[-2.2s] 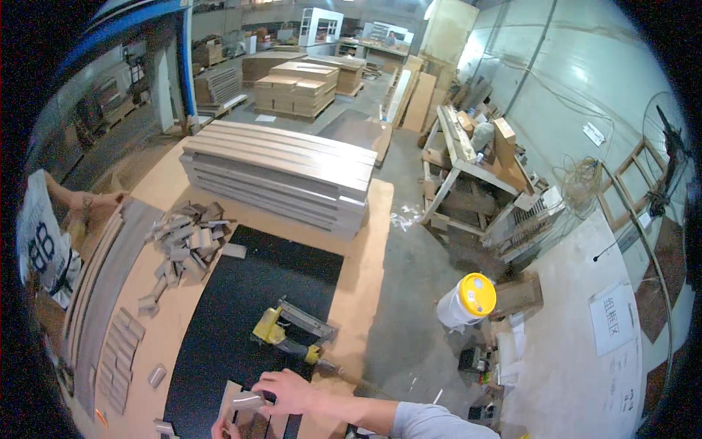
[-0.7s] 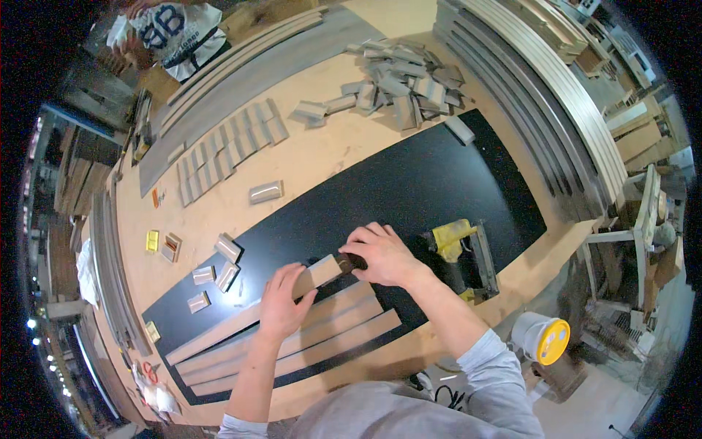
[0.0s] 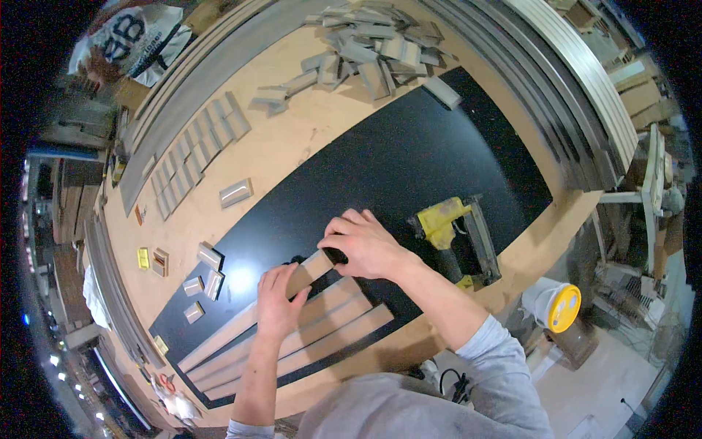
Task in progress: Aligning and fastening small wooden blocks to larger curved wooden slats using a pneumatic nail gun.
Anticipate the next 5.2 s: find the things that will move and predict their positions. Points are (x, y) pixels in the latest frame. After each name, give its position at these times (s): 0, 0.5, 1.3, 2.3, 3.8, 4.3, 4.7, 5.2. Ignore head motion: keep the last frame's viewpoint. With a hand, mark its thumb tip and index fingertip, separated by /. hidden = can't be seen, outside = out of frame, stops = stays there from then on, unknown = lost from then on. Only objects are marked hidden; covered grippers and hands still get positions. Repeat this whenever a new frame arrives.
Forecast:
yellow pneumatic nail gun: (455, 238) (455, 238) (455, 238) (455, 238) (359, 266) (368, 273) (351, 280) (341, 280)
left hand: (306, 292)/(296, 266) (306, 290)/(295, 267) (314, 286)/(301, 262) (315, 281)/(304, 258) (328, 276)/(316, 257) (325, 275)/(318, 252) (328, 276)/(315, 254) (327, 276)/(314, 257)
right hand: (341, 266)/(325, 247) (339, 264)/(329, 249) (343, 263)/(330, 245) (342, 279)/(339, 254) (330, 278)/(325, 238) (338, 292)/(335, 249) (317, 297)/(316, 252) (304, 301)/(304, 257)

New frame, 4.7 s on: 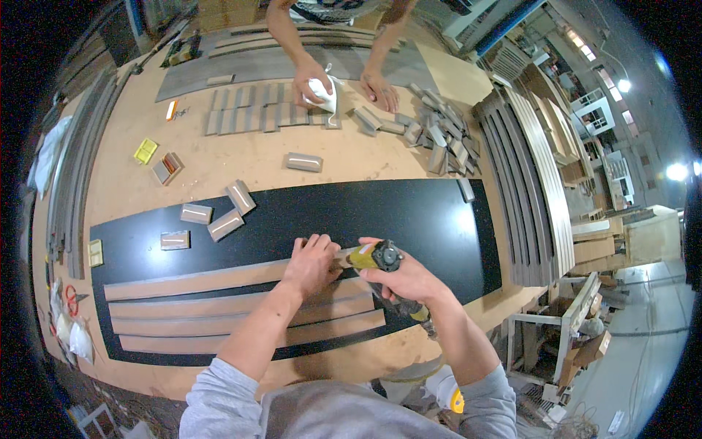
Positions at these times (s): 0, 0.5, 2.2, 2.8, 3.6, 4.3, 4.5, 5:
yellow pneumatic nail gun: (386, 274) (374, 273) (438, 268) stops
small wooden block: (226, 225) (226, 225) (320, 315) (339, 318) (391, 302) (354, 275) stops
left hand: (337, 273)/(336, 251) (339, 272)/(337, 251) (307, 318)/(307, 294) (317, 319)/(321, 316) (324, 296)/(324, 286) (320, 295)/(319, 269) (327, 298)/(326, 272) (333, 294)/(334, 267)
right hand: (364, 274)/(364, 244) (348, 274)/(350, 244) (343, 329)/(346, 298) (357, 339)/(364, 315) (393, 321)/(407, 298) (366, 287)/(366, 259) (363, 287)/(361, 258) (362, 286)/(360, 265)

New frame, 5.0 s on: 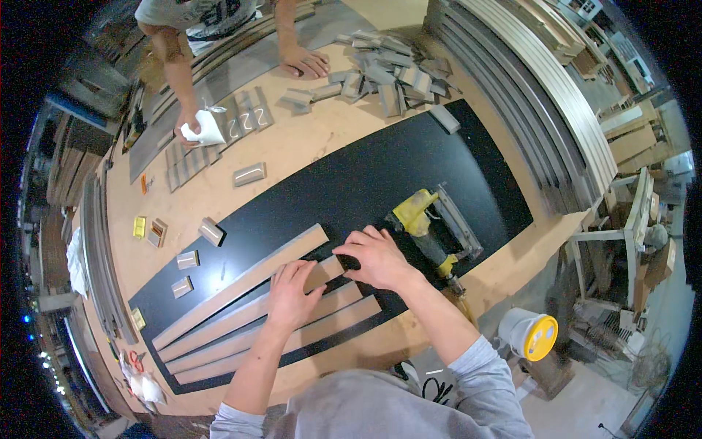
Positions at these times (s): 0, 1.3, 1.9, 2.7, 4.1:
yellow pneumatic nail gun: (434, 226) (434, 226) (436, 220) (369, 267) (338, 283)
right hand: (351, 273)/(340, 252) (345, 292)/(345, 267) (411, 234)/(421, 187) (345, 282)/(338, 246) (310, 301)/(310, 261)

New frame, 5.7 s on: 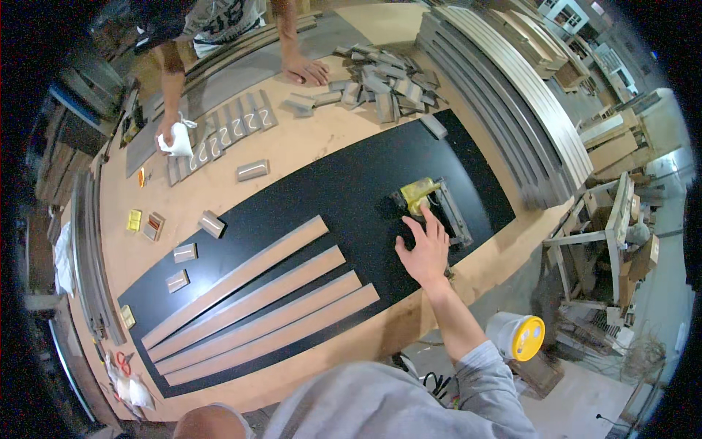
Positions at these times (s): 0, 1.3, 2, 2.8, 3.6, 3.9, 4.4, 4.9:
small wooden block: (212, 224) (224, 226) (333, 302) (335, 316) (346, 308) (378, 271) (383, 265) (349, 264)
right hand: (402, 240)/(407, 217) (413, 237)/(419, 213) (354, 298)/(330, 297) (359, 304)/(328, 317) (370, 316)/(340, 319) (381, 296)/(377, 279) (391, 282)/(395, 257) (369, 271)/(360, 252)

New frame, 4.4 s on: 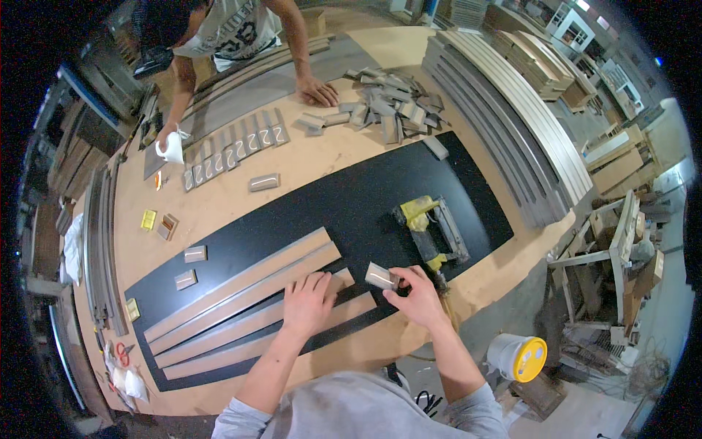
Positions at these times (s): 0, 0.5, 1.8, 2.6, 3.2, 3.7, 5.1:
yellow pneumatic nail gun: (431, 228) (431, 228) (431, 228) (430, 226) (379, 279) (375, 281) (355, 302)
small wooden block: (382, 278) (350, 275) (357, 282) hidden hidden hidden hidden
left hand: (332, 297)/(327, 277) (316, 303)/(310, 281) (327, 302)/(323, 278) (334, 297)/(327, 276) (337, 293)/(331, 277) (336, 289)/(333, 279) (335, 298)/(323, 266)
right hand: (388, 294)/(393, 270) (368, 283)/(360, 264) (353, 294)/(352, 276) (412, 236)/(427, 198) (363, 288)/(355, 255) (358, 292)/(355, 258) (331, 316)/(336, 278)

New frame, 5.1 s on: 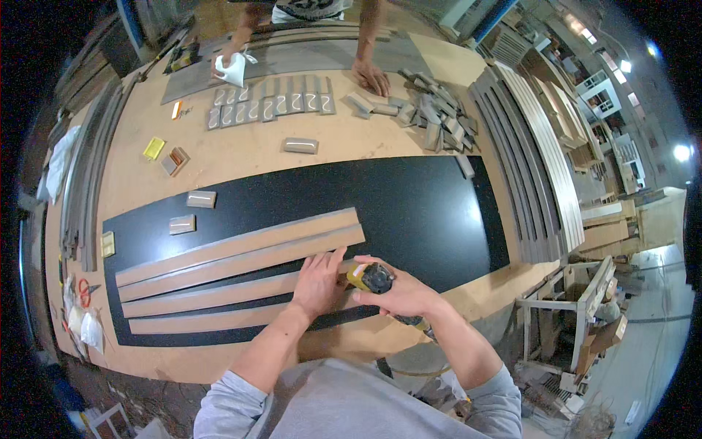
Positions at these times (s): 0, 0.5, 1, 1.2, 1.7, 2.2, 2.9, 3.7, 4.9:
yellow pneumatic nail gun: (378, 289) (415, 244) (444, 253) stops
small wooden block: (201, 199) (201, 199) (203, 201) (253, 212) (343, 286) (324, 300) (300, 295) (342, 293) (404, 287)
left hand: (343, 281)/(342, 247) (324, 275)/(317, 241) (197, 211)/(202, 187) (246, 231)/(250, 208) (332, 296)/(336, 263) (305, 278)/(304, 287) (292, 297)/(299, 283) (320, 300)/(328, 280) (355, 307)/(354, 279)
right hand: (355, 298)/(359, 261) (405, 259)/(423, 222) (404, 271)/(411, 249) (375, 274)/(381, 250) (346, 303)/(351, 278) (332, 308)/(331, 288) (318, 311)/(320, 291) (351, 311)/(356, 288) (402, 303)/(414, 285)

